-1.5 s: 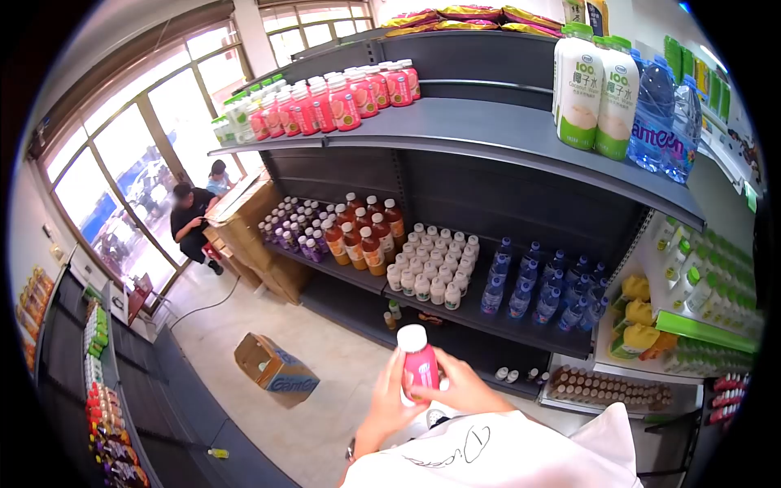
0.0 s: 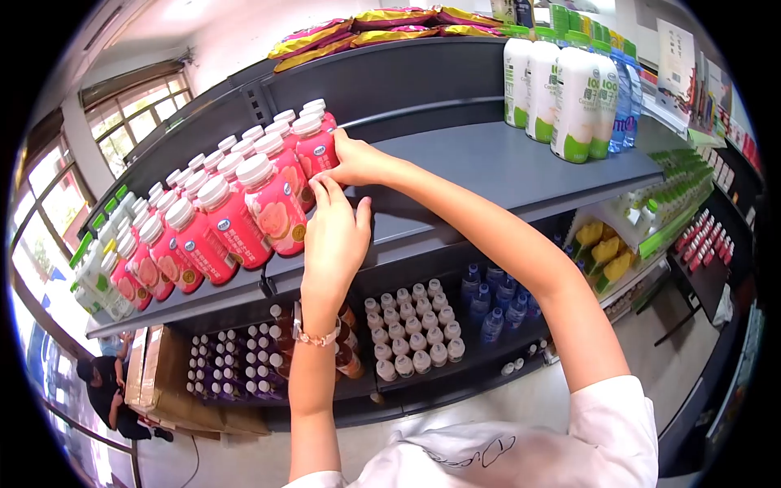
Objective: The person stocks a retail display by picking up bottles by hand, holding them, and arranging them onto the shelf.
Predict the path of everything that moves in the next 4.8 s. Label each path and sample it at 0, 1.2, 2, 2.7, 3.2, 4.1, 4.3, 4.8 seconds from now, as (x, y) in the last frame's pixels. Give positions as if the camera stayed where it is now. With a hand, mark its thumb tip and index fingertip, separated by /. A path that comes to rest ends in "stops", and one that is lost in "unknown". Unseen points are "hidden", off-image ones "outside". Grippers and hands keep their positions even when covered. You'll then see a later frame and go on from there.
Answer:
left hand: (363, 201)/(320, 176) (576, 415)/(581, 401) (637, 446)/(639, 441) (701, 390)/(702, 387) (724, 367)/(725, 366) (744, 336)/(742, 332) unknown
right hand: (317, 181)/(335, 138) (613, 428)/(614, 424) (666, 439)/(666, 435) (728, 380)/(730, 375) unknown

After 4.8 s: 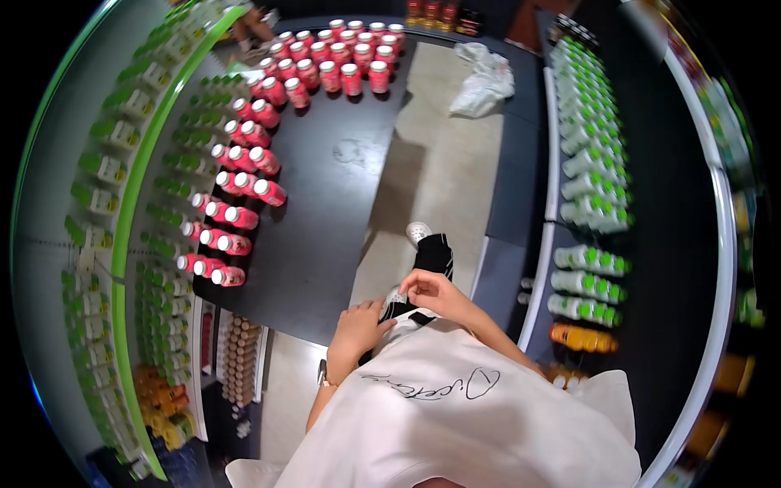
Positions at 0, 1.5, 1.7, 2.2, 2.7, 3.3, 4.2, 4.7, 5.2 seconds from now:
pink juice bottle with white cap: (270, 192) (399, 321) (376, 384) outside outside outside outside outside outside
left hand: (394, 322)/(382, 297) (388, 337)/(395, 340) (366, 411)/(368, 403) outside outside outside outside outside outside
right hand: (411, 300)/(401, 294) (411, 314)/(387, 326) (384, 394)/(371, 395) outside outside outside outside outside outside

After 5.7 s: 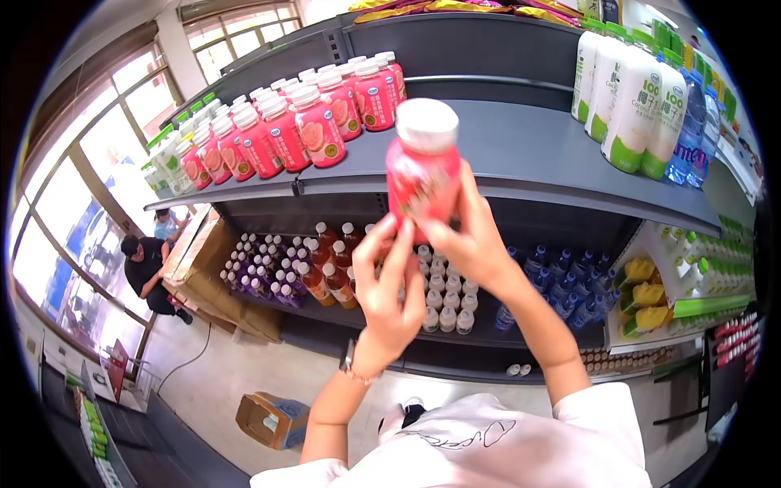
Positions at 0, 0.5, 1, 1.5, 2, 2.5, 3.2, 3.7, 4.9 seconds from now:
pink juice bottle with white cap: (423, 171) (364, 112) stops
left hand: (407, 257)/(404, 220) (370, 165)/(357, 140) (386, 189)/(377, 162) (429, 270)/(432, 256) (563, 437)/(572, 429) (636, 483)/(645, 476) unknown
right hand: (417, 221)/(430, 163) (363, 135)/(382, 124) (358, 129)/(388, 123) (421, 223)/(427, 201) (573, 434)/(575, 430) (648, 476)/(648, 475) unknown

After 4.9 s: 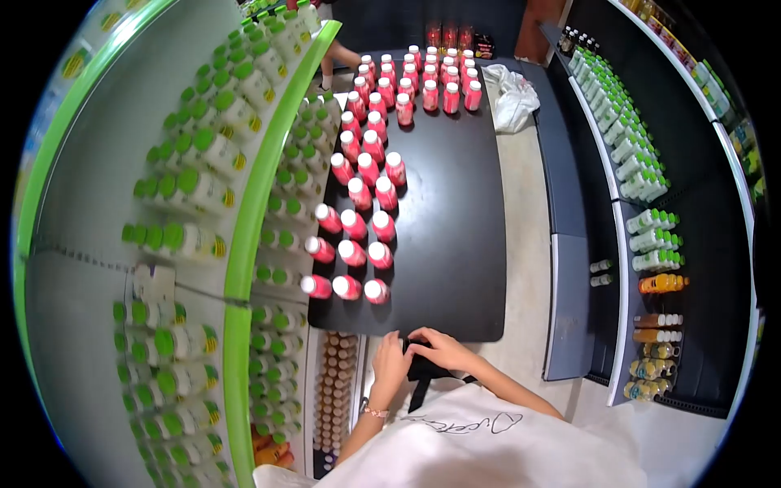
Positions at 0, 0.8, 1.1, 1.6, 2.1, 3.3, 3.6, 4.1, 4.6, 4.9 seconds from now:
pink juice bottle with white cap: (377, 292) (415, 307) (477, 343) (501, 385) outside outside outside outside hidden hidden
left hand: (412, 348)/(395, 330) (430, 306)/(407, 293) (492, 340)/(468, 335) (526, 381)/(498, 386) outside outside outside unknown
right hand: (413, 347)/(413, 337) (428, 310)/(410, 292) (490, 342)/(470, 333) (522, 381)/(495, 382) outside outside outside unknown

